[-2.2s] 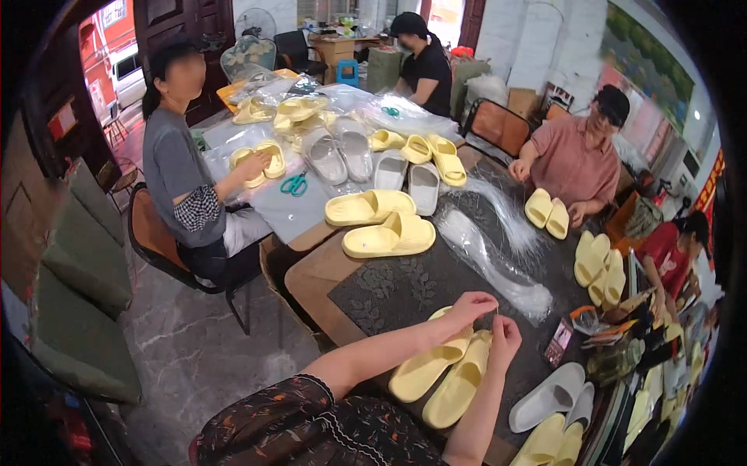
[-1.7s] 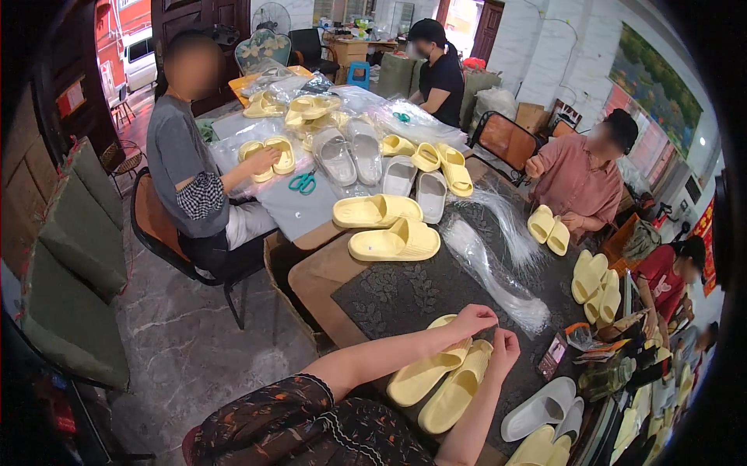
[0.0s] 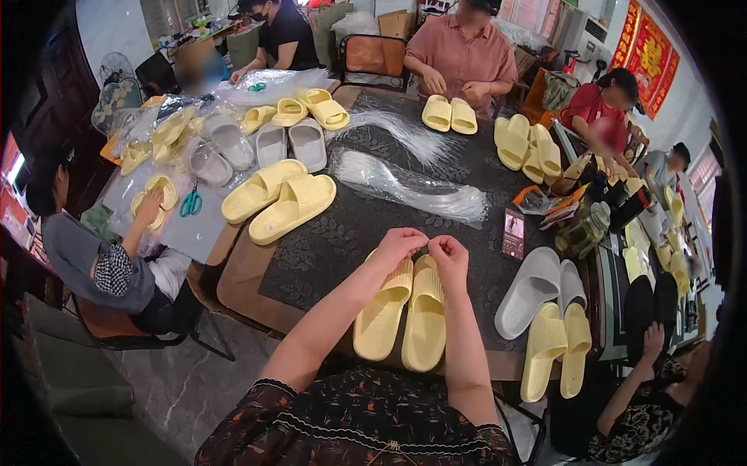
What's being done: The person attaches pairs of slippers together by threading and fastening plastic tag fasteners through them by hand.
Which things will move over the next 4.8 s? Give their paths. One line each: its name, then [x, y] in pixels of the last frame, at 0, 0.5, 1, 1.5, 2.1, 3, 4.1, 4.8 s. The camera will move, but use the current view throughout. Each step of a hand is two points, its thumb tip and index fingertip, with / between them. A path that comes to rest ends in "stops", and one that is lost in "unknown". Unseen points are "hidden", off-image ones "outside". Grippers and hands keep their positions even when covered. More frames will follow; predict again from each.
left hand: [424, 239]/[426, 242] [422, 234]/[424, 237] [422, 240]/[423, 243] [421, 232]/[423, 233] [427, 235]/[429, 236] [429, 241]/[431, 247] [428, 234]/[430, 239] [415, 220]/[416, 225]
right hand: [431, 242]/[431, 243] [430, 240]/[429, 240] [428, 242]/[428, 243] [431, 239]/[430, 239] [437, 240]/[436, 242] [436, 243]/[438, 246] [436, 239]/[436, 240] [402, 309]/[421, 306]

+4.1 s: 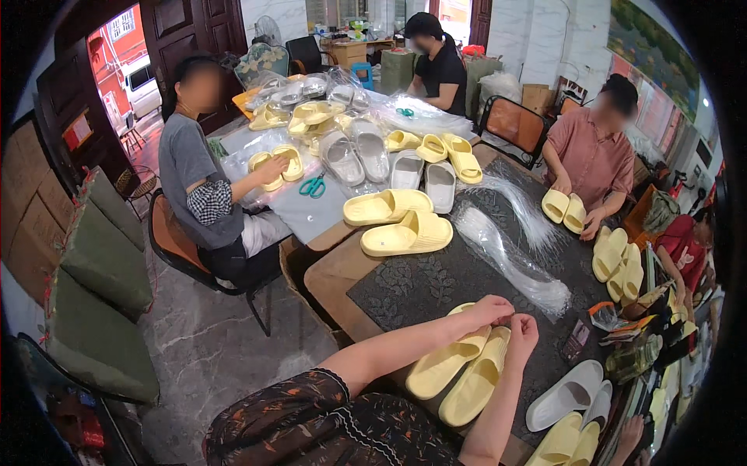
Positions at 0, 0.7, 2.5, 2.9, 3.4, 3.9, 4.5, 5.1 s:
pair of yellow slippers: [461, 367] [466, 361] [579, 411] [593, 429] stops
pair of yellow slippers: [398, 221] [398, 221] [455, 323] [468, 359] stops
clear plastic tag fastener: hidden hidden hidden hidden hidden [497, 308] [514, 309] [509, 314]
left hand: [513, 309]/[513, 315] [507, 293]/[506, 298] [450, 346]/[454, 318] [461, 389]/[480, 355] [454, 341]/[457, 335] [478, 319]/[483, 302] [505, 308]/[507, 304] [504, 309]/[507, 307]
right hand: [517, 317]/[517, 318] [462, 364]/[478, 370] [578, 418]/[581, 423] [597, 428]/[609, 433] [515, 340]/[522, 332] [509, 316]/[510, 316] [515, 323]/[514, 324] [513, 322]/[513, 321]

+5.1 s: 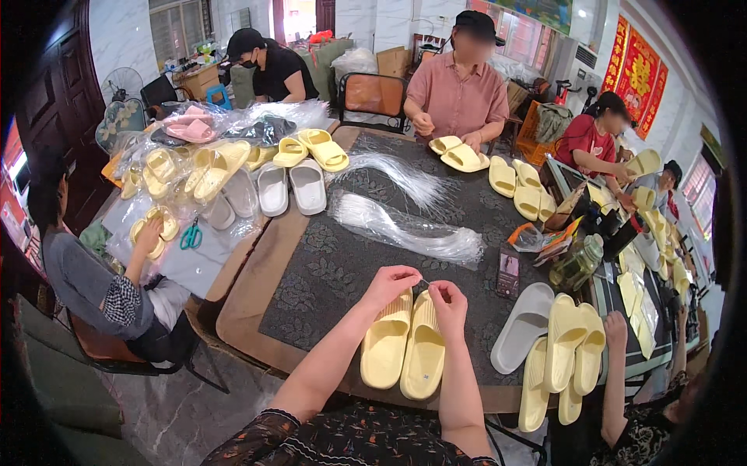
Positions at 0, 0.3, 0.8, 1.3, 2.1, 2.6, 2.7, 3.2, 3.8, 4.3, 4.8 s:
left hand: [417, 279]/[420, 276] [420, 284]/[422, 283] stops

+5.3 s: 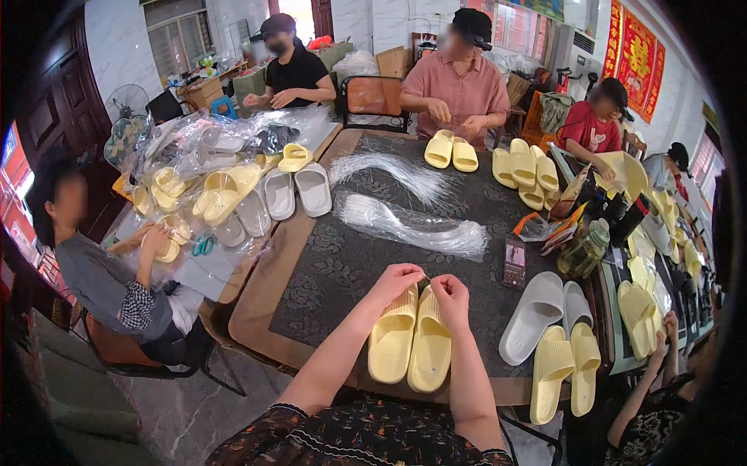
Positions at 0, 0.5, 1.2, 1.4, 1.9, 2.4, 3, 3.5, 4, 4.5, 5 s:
pair of yellow slippers: [411, 336] [411, 336] [411, 336] [411, 336] [411, 336] [411, 336] [417, 350] [488, 322] [583, 327] stops
pair of yellow slippers: [170, 238] [170, 238] [170, 238] [170, 238] [170, 238] [170, 238] [170, 238] [285, 273] [362, 326] [404, 345] [414, 339]
left hand: [423, 276]/[426, 277] [425, 280]/[428, 280] [425, 277]/[428, 278] [428, 279]/[429, 279] [428, 285]/[430, 284] [413, 260]/[417, 261] [379, 307]/[383, 291] [270, 276]/[263, 257] [353, 319]/[338, 318] [410, 341]/[393, 338] [411, 350]/[400, 336]
right hand: [434, 282]/[434, 284] [434, 282]/[434, 285] [435, 282]/[435, 286] [437, 283]/[437, 285] [436, 282]/[436, 284] [449, 295]/[452, 293] [418, 351]/[427, 340] [502, 339]/[509, 334] [588, 324]/[603, 323] [452, 307]/[460, 314] [441, 278]/[443, 277]

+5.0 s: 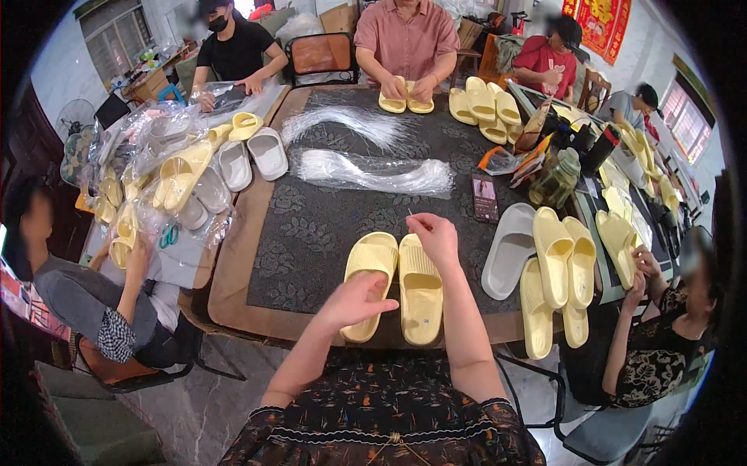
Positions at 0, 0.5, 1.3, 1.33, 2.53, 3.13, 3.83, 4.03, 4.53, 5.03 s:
clear plastic tag fastener: [410, 214] [405, 226] [396, 225] [397, 225] stops
left hand: [393, 299]/[380, 286] [401, 230]/[402, 222] [390, 224]/[389, 221] [391, 225]/[389, 221] [392, 227]/[391, 224] [392, 226]/[391, 223] [394, 228]/[394, 225] [391, 226]/[390, 223] [396, 228]/[395, 225] [399, 229]/[398, 226]

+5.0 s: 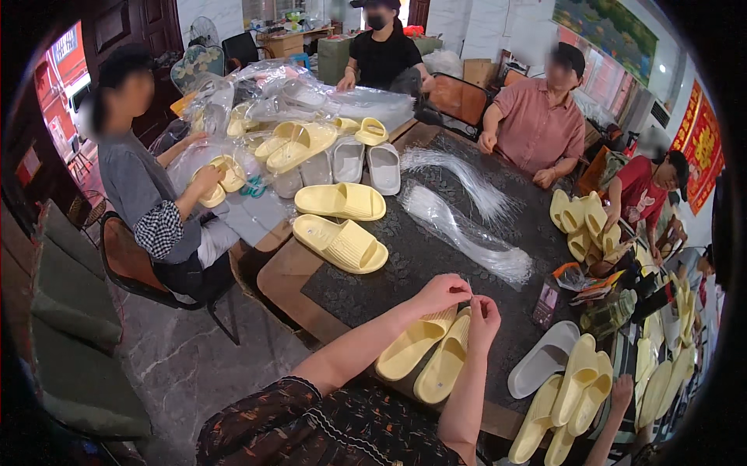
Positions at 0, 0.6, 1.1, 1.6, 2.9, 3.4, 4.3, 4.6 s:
pair of yellow slippers: [430, 348] [430, 348] [430, 348] [430, 348] [430, 348] [447, 358] [448, 359] [494, 359]
pair of yellow slippers: [219, 179] [219, 179] [219, 179] [219, 179] [219, 179] [219, 179] [371, 203] [396, 201]
left hand: [468, 295]/[468, 292] [467, 294]/[467, 291] [465, 291]/[467, 288] [466, 292]/[465, 289] [465, 288]/[464, 284] [456, 285]/[458, 286] [388, 207]/[383, 180] [394, 200]/[384, 182]
right hand: [475, 299]/[475, 299] [476, 299]/[474, 299] [475, 298]/[474, 298] [475, 299]/[474, 300] [485, 298]/[486, 298] [444, 354]/[458, 358] [453, 360]/[462, 358] [505, 370]/[512, 363]

